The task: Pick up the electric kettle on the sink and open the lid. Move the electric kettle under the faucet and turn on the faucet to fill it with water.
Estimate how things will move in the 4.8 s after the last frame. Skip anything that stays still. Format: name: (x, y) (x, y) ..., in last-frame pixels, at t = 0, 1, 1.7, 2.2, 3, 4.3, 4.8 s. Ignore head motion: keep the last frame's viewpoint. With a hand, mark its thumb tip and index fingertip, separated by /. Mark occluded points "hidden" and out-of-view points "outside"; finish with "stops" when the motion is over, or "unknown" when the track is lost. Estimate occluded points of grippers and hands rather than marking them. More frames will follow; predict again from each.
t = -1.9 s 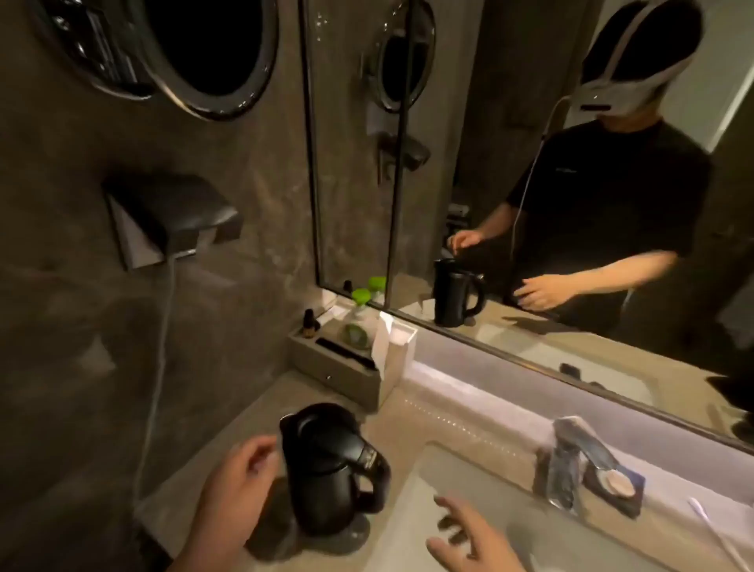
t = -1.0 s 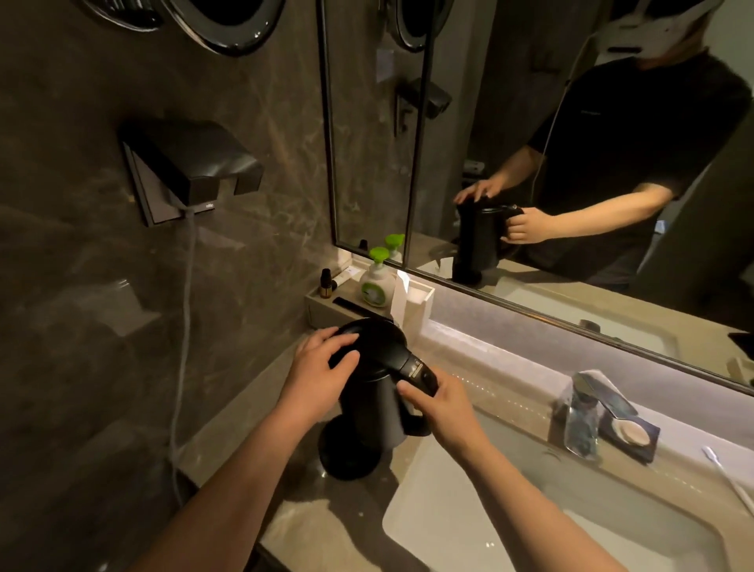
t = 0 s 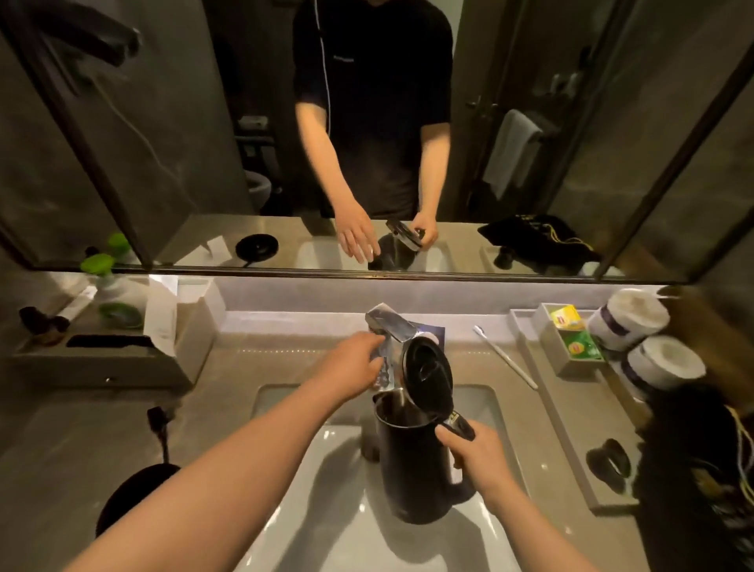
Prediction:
black electric kettle: (415, 451) (398, 431) (392, 432) stops
left hand: (382, 357)/(387, 338) (398, 328)/(395, 327) (380, 341)/(388, 314) (376, 345)/(389, 314) (374, 350)/(388, 315) stops
right hand: (435, 431)/(448, 447) (425, 415)/(430, 431) (418, 417)/(421, 423) stops

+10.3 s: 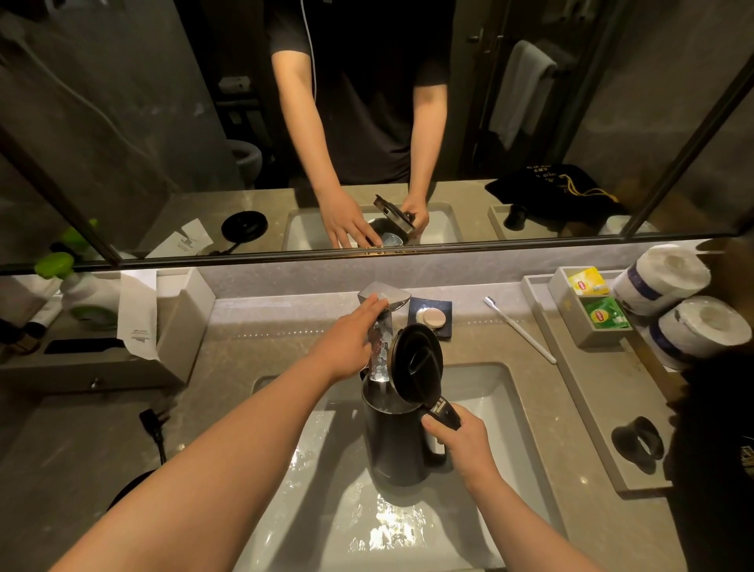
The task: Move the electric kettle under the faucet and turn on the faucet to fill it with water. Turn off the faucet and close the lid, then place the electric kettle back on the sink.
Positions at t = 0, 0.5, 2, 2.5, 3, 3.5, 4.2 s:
black electric kettle: (397, 425) (396, 424) (401, 426) (441, 450) (472, 446) (400, 439) (121, 512)
left hand: (370, 345)/(385, 297) (372, 342)/(385, 296) (360, 337)/(394, 311) (433, 348)/(444, 325) (425, 368)/(442, 349) (341, 359)/(342, 333) (21, 494)/(29, 467)
right hand: (423, 414)/(427, 412) (422, 415)/(428, 416) (425, 418)/(430, 421) (471, 443)/(478, 447) (520, 444)/(515, 438) (454, 438)/(456, 431) (188, 480)/(178, 455)

